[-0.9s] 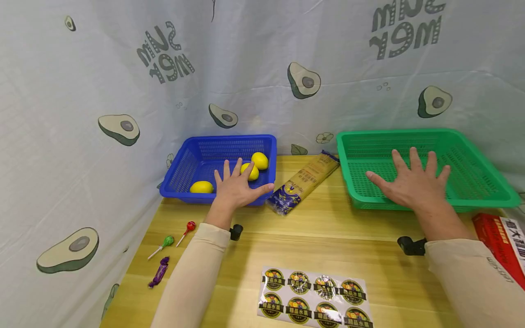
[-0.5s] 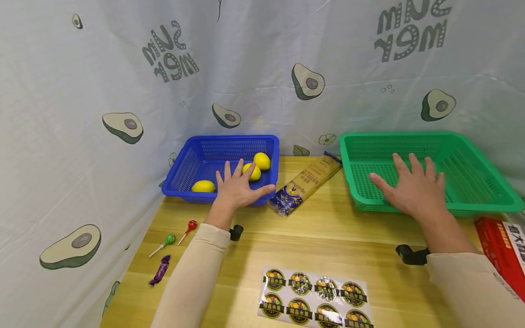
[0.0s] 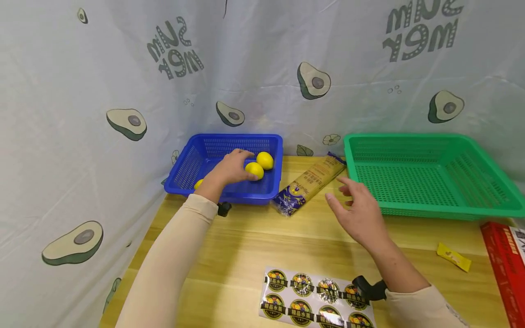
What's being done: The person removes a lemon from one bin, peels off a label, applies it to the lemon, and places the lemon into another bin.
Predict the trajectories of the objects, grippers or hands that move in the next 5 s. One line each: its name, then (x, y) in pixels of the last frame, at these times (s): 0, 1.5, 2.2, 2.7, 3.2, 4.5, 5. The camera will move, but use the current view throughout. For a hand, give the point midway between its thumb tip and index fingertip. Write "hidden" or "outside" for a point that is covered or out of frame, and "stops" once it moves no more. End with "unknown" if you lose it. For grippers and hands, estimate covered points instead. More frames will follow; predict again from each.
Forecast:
yellow lemon: (254, 170) (249, 160) (242, 178) (285, 229) (321, 232) (354, 218) (354, 218)
round black and gold label: (354, 296) (354, 296) (354, 296) (354, 296) (354, 296) (354, 296) (329, 263)
white sheet of round labels: (316, 301) (316, 301) (316, 301) (316, 301) (316, 300) (298, 283) (298, 283)
left hand: (266, 166) (264, 158) (257, 178) (300, 231) (335, 234) (329, 280) (329, 280)
right hand: (343, 186) (280, 186) (285, 185) (339, 218) (362, 292) (343, 275) (343, 274)

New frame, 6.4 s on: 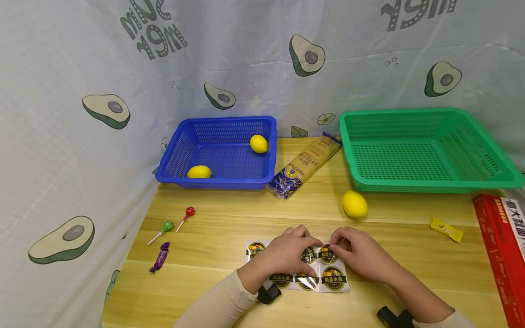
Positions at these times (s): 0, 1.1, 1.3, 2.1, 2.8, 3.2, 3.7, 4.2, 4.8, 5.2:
yellow lemon: (354, 204) (354, 204) (354, 204) (354, 204) (354, 204) (354, 204) (360, 210) (341, 207) (308, 200) (297, 204)
round black and gold label: (328, 254) (319, 236) (322, 237) (352, 205) (353, 205) (352, 207) (352, 209) (329, 209) (313, 205) (305, 210)
left hand: (330, 262) (326, 242) (327, 244) (355, 214) (357, 215) (356, 216) (355, 218) (340, 211) (323, 209) (324, 206)
right hand: (342, 250) (335, 236) (340, 235) (369, 200) (370, 199) (370, 201) (366, 201) (350, 196) (323, 195) (322, 195)

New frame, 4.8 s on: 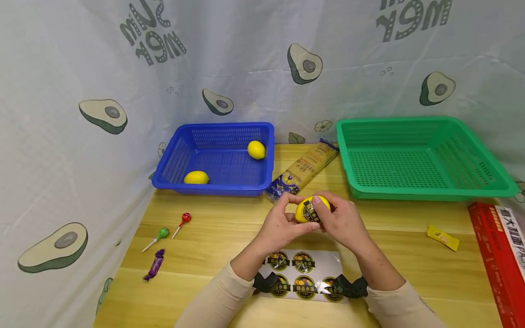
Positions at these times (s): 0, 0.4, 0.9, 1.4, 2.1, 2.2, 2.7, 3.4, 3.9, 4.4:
yellow lemon: (313, 210) (303, 213) (306, 213) (308, 207) (310, 209) (309, 210) (305, 210) (307, 213) (338, 185) (374, 163)
round black and gold label: (311, 211) (302, 216) (307, 217) (309, 209) (310, 210) (310, 210) (306, 211) (310, 215) (348, 187) (384, 163)
left hand: (321, 215) (322, 213) (313, 210) (316, 205) (317, 203) (317, 204) (313, 204) (316, 207) (347, 182) (381, 163)
right hand: (321, 201) (320, 202) (319, 196) (328, 191) (325, 196) (325, 196) (364, 199) (425, 187) stops

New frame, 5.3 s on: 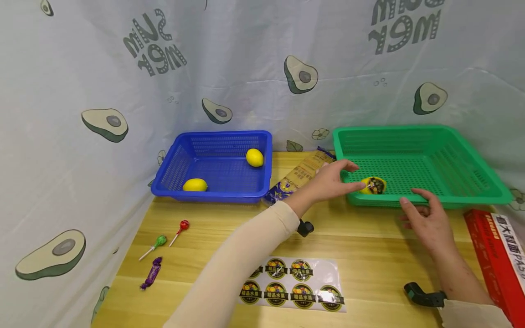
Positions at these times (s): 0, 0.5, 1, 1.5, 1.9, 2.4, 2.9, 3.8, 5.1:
yellow lemon: (195, 186) (195, 186) (195, 186) (195, 186) (195, 185) (196, 185) (182, 166) (248, 236) (290, 220)
left hand: (373, 177) (326, 202) (236, 179) (206, 179) (205, 183) (207, 183) (199, 167) (266, 233) (305, 255)
right hand: (419, 193) (376, 197) (286, 190) (265, 181) (264, 182) (265, 183) (265, 183) (302, 196) (316, 264)

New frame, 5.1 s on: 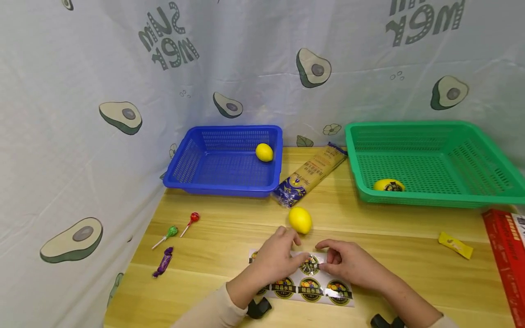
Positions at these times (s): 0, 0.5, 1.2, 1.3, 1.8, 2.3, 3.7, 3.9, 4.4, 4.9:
yellow lemon: (300, 220) (300, 220) (300, 220) (300, 220) (300, 220) (300, 220) (300, 220) (300, 220) (304, 217) (301, 207)
round black and gold label: (309, 264) (309, 264) (311, 258) (311, 258) (315, 253) (314, 249) (304, 212) (303, 212) (305, 214) (304, 209)
left hand: (315, 252) (319, 263) (317, 263) (317, 263) (317, 262) (318, 250) (309, 221) (309, 221) (308, 217) (309, 205)
right hand: (326, 261) (327, 257) (325, 255) (326, 255) (331, 253) (332, 249) (323, 209) (323, 210) (323, 207) (318, 202)

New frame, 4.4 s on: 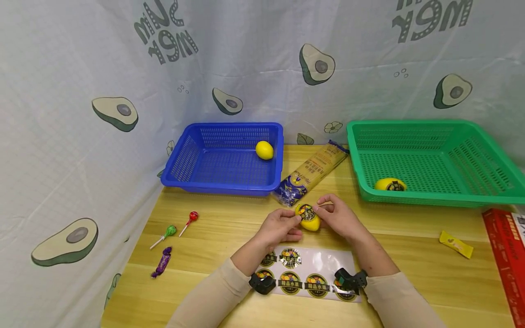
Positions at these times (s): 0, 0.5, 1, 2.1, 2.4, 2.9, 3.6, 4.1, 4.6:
yellow lemon: (308, 218) (307, 209) (308, 212) (293, 220) (304, 217) (308, 209) (305, 214) (311, 216) (362, 173)
round black and gold label: (307, 213) (306, 209) (307, 215) (293, 224) (307, 220) (307, 208) (304, 213) (308, 214) (360, 173)
left hand: (309, 216) (311, 205) (313, 209) (301, 208) (314, 209) (314, 210) (314, 217) (320, 214) (371, 174)
right hand: (325, 206) (320, 201) (317, 206) (312, 212) (320, 202) (314, 203) (368, 200) (442, 192) (442, 193)

